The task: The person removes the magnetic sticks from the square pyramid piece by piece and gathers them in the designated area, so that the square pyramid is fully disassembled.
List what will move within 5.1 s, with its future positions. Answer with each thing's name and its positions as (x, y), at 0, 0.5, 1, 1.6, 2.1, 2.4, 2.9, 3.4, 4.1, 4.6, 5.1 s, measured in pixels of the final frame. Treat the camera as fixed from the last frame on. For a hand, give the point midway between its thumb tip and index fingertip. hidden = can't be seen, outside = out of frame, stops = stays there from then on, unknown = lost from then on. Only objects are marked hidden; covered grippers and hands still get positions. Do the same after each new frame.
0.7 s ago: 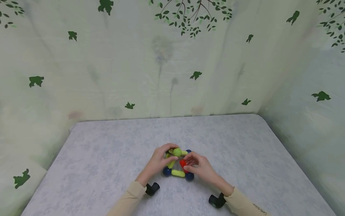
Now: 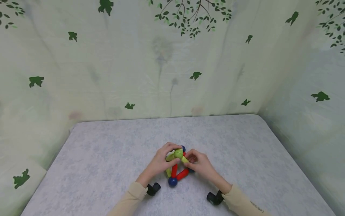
green magnetic ball: (179, 154) (180, 155) (180, 154) (180, 153) (178, 152) (179, 154) (182, 157) (178, 153) (169, 136) (169, 131) (170, 131)
blue magnetic ball: (172, 182) (167, 180) (167, 180) hidden hidden hidden (171, 156) (166, 158) stops
blue magnetic ball: (191, 170) (190, 175) (190, 176) (176, 177) (168, 174) (167, 175) (168, 178) (168, 181) stops
blue magnetic ball: (183, 148) (187, 152) (188, 153) (194, 160) (190, 172) (190, 173) (191, 177) (192, 180) stops
blue magnetic ball: (167, 163) (168, 157) (169, 157) (177, 152) (184, 149) (185, 151) (189, 155) stops
red magnetic stick: (175, 171) (171, 170) (171, 171) (170, 157) (171, 152) (170, 153) (174, 155) (172, 158) stops
lime green magnetic stick: (185, 160) (184, 165) (184, 168) (176, 168) (170, 166) (170, 167) (171, 170) stops
lime green magnetic stick: (179, 152) (185, 153) (185, 154) (187, 157) (183, 162) (184, 166) (185, 171) (186, 174) stops
lime green magnetic stick: (170, 157) (172, 156) (173, 157) (173, 151) (182, 150) (183, 152) (184, 155) (185, 159) stops
lime green magnetic stick: (168, 173) (166, 171) hidden hidden hidden hidden hidden hidden (179, 158) stops
red magnetic stick: (182, 175) (178, 177) (178, 178) (170, 172) hidden hidden hidden (167, 169) stops
red magnetic stick: hidden hidden (189, 164) (184, 170) (179, 172) (178, 174) (180, 177) (181, 181) stops
lime green magnetic stick: (172, 152) hidden hidden hidden (185, 156) (185, 158) (189, 167) stops
left hand: (176, 154) (176, 155) (178, 155) (177, 153) (176, 152) (176, 154) (179, 158) (175, 153) (165, 135) (164, 131) (165, 129)

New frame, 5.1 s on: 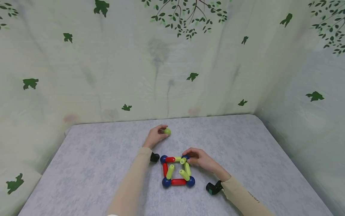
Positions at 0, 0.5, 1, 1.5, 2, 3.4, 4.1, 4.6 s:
red magnetic stick: (170, 160) (170, 160) (170, 160) (170, 160) (165, 155) (140, 138) stops
left hand: (163, 131) (158, 135) (164, 159) (167, 160) (162, 155) (137, 138) (150, 149) (167, 172)

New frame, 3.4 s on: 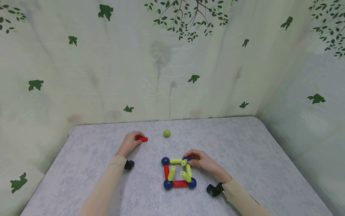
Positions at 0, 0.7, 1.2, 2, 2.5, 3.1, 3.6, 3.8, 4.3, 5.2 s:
lime green magnetic stick: (171, 174) (171, 174) (172, 174) (168, 168) (147, 150) (142, 144) stops
left hand: (138, 139) (151, 150) (168, 173) (166, 167) (143, 150) (136, 143) (136, 142) (136, 142) (164, 161) (177, 180)

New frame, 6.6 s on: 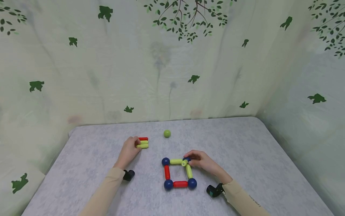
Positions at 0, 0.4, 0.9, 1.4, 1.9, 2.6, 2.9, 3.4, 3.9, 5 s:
blue magnetic ball: (165, 162) (165, 162) (165, 162) (165, 162) (165, 162) (165, 162) (165, 162) (165, 162) (168, 162) (169, 140)
lime green magnetic stick: (184, 163) (184, 163) (184, 163) (183, 165) (160, 155) (143, 150) stops
left hand: (135, 146) (145, 148) (179, 165) (176, 165) (152, 156) (134, 149) (134, 149) (158, 161) (165, 163) (166, 139)

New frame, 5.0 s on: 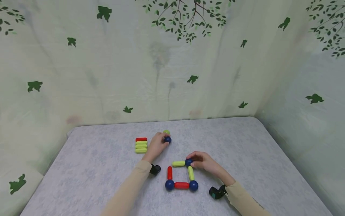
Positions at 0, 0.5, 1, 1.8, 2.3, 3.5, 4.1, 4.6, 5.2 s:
lime green magnetic stick: (178, 164) (178, 164) (179, 163) (179, 163) (174, 161) (141, 154) stops
red magnetic stick: (170, 173) (170, 173) (170, 173) (170, 173) (170, 173) (170, 173) (170, 173) (170, 172) (152, 161)
left hand: (165, 139) (163, 140) (173, 163) (174, 163) (170, 160) (135, 154) (159, 167) (167, 172) (146, 161)

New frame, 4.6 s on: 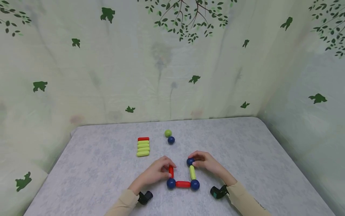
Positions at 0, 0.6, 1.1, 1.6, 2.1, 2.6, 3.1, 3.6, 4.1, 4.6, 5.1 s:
blue magnetic ball: (171, 184) (171, 184) (171, 184) (171, 184) (172, 183) (171, 181) (167, 153) (167, 144) stops
red magnetic stick: (171, 172) (154, 160) (144, 157) stops
left hand: (169, 171) (148, 160) (137, 157) (150, 163) (172, 185) (173, 182) (166, 153) (164, 144) (171, 157) (183, 186) (179, 182)

